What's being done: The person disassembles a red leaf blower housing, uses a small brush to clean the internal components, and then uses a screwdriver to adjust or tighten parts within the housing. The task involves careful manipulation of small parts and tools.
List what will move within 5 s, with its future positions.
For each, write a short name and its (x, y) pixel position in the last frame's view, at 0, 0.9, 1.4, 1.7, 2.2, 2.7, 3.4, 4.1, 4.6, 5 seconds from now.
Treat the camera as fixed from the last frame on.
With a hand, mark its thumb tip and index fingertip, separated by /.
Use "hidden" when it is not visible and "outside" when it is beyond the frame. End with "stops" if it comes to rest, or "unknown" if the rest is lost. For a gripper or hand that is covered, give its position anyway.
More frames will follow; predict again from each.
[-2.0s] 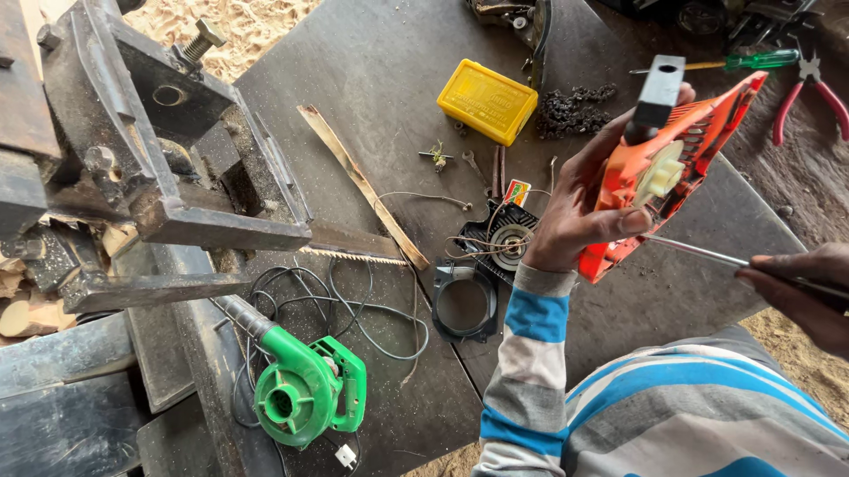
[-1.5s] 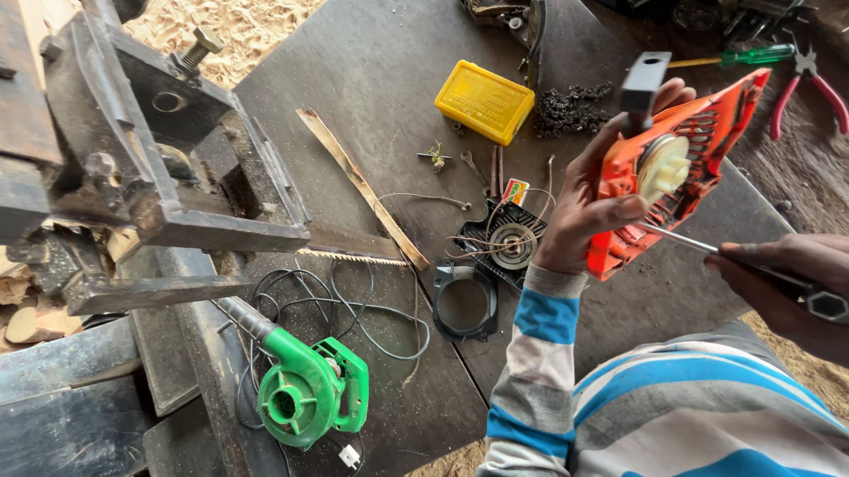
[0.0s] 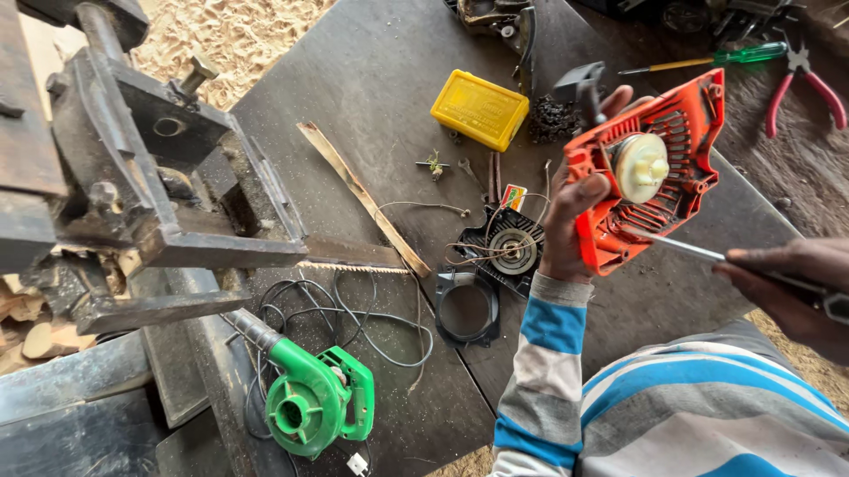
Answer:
orange recoil starter housing: (645, 168) (665, 163) (697, 136) (739, 109) (754, 86) (748, 26) outside outside outside outside
metal screwdriver with socket wrench end: (736, 261) (761, 249) (790, 233) (820, 224) (837, 195) (834, 145) (825, 124) (833, 106) (823, 109) (814, 123)
left hand: (604, 180)/(622, 113) (631, 194)/(639, 113) (662, 182)/(671, 99) (710, 152)/(721, 63) (711, 129)/(701, 48) (755, 90)/outside (824, 51)/outside (806, 27)/outside (801, 25)/outside (793, 33)/outside
right hand: (720, 267)/(729, 250) (750, 251)/(757, 235) (781, 240)/(783, 232) (813, 231)/(817, 225) (829, 202)/(830, 202) (823, 161)/(818, 155) (830, 137)/(825, 127) (833, 118)/(837, 112) (826, 121)/(829, 103) (822, 130)/(822, 115)

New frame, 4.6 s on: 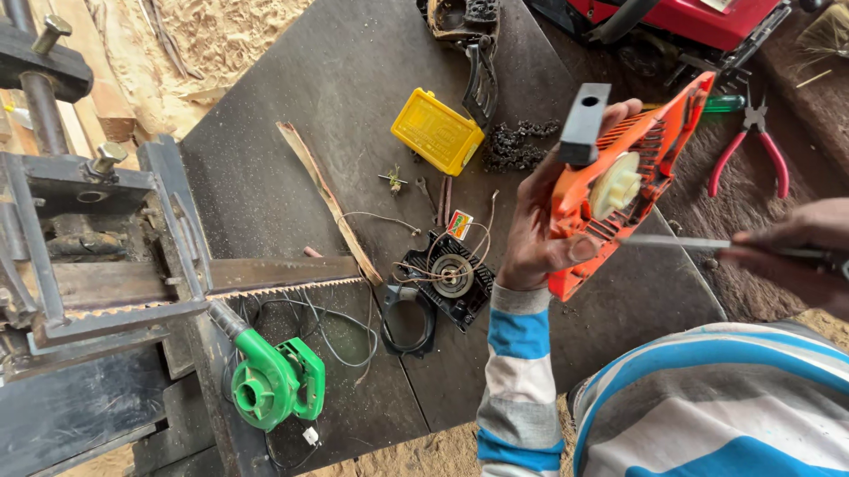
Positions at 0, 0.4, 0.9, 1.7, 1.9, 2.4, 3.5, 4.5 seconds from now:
metal screwdriver with socket wrench end: (732, 245) (731, 250) (742, 233) (737, 239) (757, 226) (737, 238) (748, 240) (747, 233)
left hand: (594, 249)/(607, 127) (591, 251)/(608, 133) (607, 246)/(608, 132) (630, 250)/(621, 137) (627, 225)/(616, 133) (610, 224)/(600, 128) (612, 223)/(608, 118) (636, 246)/(623, 133)
right hand: (730, 259)/(740, 241) (734, 260)/(741, 243) (743, 249)/(733, 249) (723, 244)/(737, 240) (727, 234)/(737, 237) (732, 232)/(744, 235) (745, 237)/(765, 244) (733, 234)/(750, 241)

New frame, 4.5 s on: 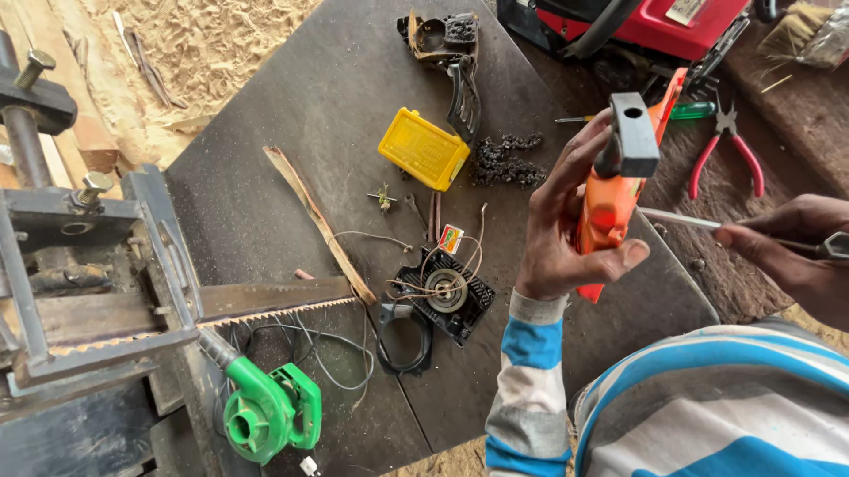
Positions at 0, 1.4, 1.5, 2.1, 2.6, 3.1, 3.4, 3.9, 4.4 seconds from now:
orange recoil starter housing: (621, 188) (617, 186) (626, 187) (628, 181) (648, 184) (639, 177) (636, 181) (628, 184) (648, 186)
metal screwdriver with socket wrench end: (736, 231) (730, 218) (716, 217) (742, 223) (755, 224) (745, 245) (751, 243) (749, 243) (741, 237)
left hand: (632, 250)/(612, 140) (610, 245)/(592, 137) (619, 246)/(599, 143) (641, 227)/(610, 127) (652, 231)/(624, 131) (632, 220)/(620, 139) (622, 216)/(614, 142) (617, 212)/(612, 129) (623, 213)/(624, 128)
right hand: (723, 232)/(739, 239) (736, 219)/(756, 235) (730, 218)/(745, 235) (742, 236)/(759, 240) (752, 240)/(756, 239) (744, 264)/(766, 253) (749, 266)/(762, 248) (752, 270)/(756, 248) (744, 266)/(756, 244)

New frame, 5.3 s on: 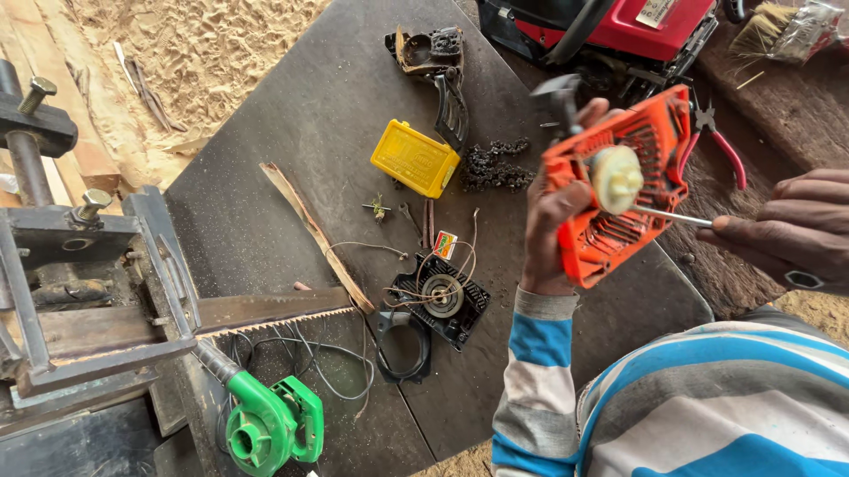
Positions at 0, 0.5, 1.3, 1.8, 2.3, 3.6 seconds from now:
orange recoil starter housing: (618, 182) (595, 172) (616, 172) (619, 173) (623, 175) (632, 171)
metal screwdriver with socket wrench end: (719, 227) (733, 230) (743, 224) (744, 226) (743, 226) (737, 225)
left hand: (575, 189)/(589, 114) (578, 192)/(577, 113) (602, 202)/(591, 122) (617, 205)/(603, 126) (616, 205)/(606, 125) (607, 206)/(606, 127)
right hand: (711, 250)/(719, 229) (732, 249)/(748, 227) (728, 236)/(731, 243) (739, 234)/(751, 232) (735, 231)/(747, 233) (731, 239)/(746, 236)

